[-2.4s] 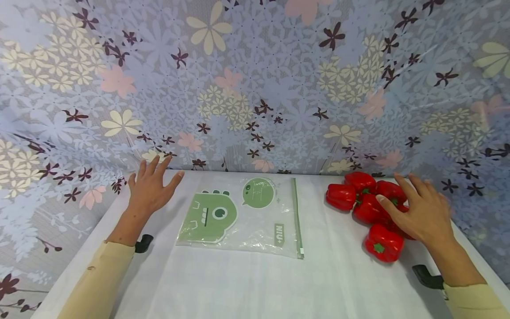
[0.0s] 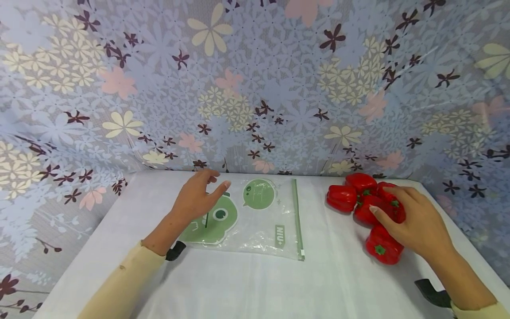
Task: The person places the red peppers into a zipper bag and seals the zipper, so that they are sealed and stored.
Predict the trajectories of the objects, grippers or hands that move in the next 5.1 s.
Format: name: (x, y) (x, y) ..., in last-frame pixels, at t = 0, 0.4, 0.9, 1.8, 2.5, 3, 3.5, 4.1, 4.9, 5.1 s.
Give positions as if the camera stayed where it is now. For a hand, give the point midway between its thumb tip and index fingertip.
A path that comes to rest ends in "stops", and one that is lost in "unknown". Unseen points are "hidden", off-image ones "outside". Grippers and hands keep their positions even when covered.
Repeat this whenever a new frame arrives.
red bell pepper: (384, 245) (384, 245) (384, 245) (384, 245) (384, 245) (384, 246) (381, 246) (375, 243) (361, 234) (357, 231)
left hand: (231, 179) (246, 186) (266, 193) (295, 205) (303, 206) (302, 210) (299, 210) (299, 207) (296, 204) (297, 201)
right hand: (382, 200) (379, 209) (375, 220) (375, 238) (384, 251) (384, 251) (380, 254) (374, 250) (362, 239) (359, 236)

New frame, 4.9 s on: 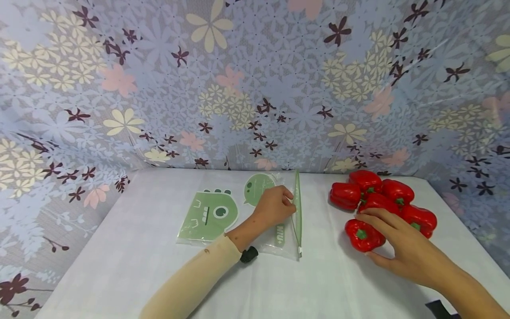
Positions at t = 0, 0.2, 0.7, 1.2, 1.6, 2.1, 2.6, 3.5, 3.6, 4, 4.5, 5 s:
red bell pepper: (365, 234) (361, 231) (346, 219) (330, 208) (317, 199) (313, 196) (305, 207) (290, 214) (289, 214) hidden hidden hidden
right hand: (365, 239) (362, 235) (353, 223) (336, 212) (326, 201) (325, 196) (315, 208) (299, 211) (296, 212) (299, 215) (310, 202) (328, 193)

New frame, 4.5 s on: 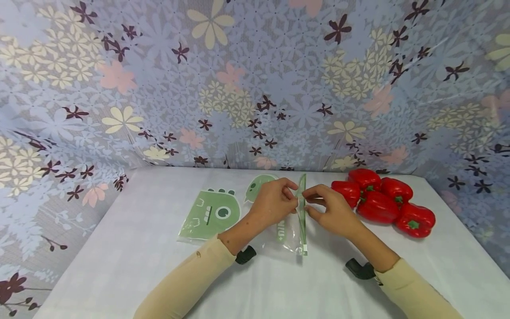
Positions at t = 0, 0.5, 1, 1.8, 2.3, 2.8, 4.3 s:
red bell pepper: (346, 192) (346, 192) (346, 192) (341, 193) (338, 195) (331, 196) (305, 211)
right hand: (310, 201) (327, 191) (342, 190) (348, 194) (344, 197) (337, 197) (310, 208)

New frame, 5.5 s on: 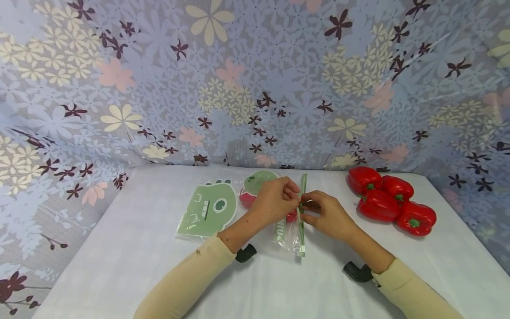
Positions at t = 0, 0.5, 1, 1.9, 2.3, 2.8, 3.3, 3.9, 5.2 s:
red bell pepper: (379, 206) (379, 206) (379, 206) (379, 206) (379, 206) (373, 205) (371, 203) (360, 198) (331, 197)
right hand: (306, 208) (301, 214) (304, 211) (347, 198) (360, 202) (366, 206) (367, 205) (359, 201) (342, 199)

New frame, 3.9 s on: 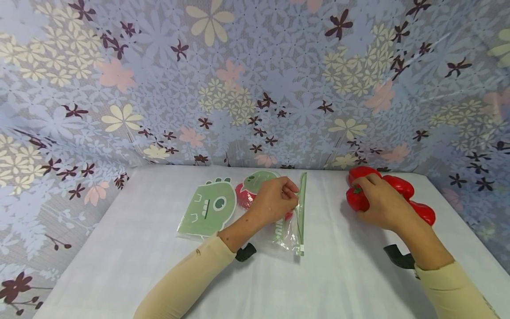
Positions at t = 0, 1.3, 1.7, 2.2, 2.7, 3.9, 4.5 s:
red bell pepper: (360, 198) (331, 198) (321, 202) (312, 207) (306, 209) (294, 210) (287, 213)
right hand: (360, 201) (342, 198) (332, 203) (322, 207) (313, 206) (306, 207) (302, 210)

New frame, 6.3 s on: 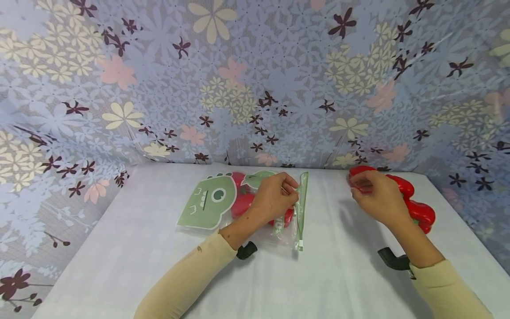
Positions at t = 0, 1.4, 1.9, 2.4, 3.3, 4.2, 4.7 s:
red bell pepper: (399, 188) (392, 189) (394, 188) (398, 180) (369, 177) (335, 196) (321, 214)
right hand: (357, 185) (396, 185) (399, 185) (406, 178) (375, 174) (342, 193) (329, 209)

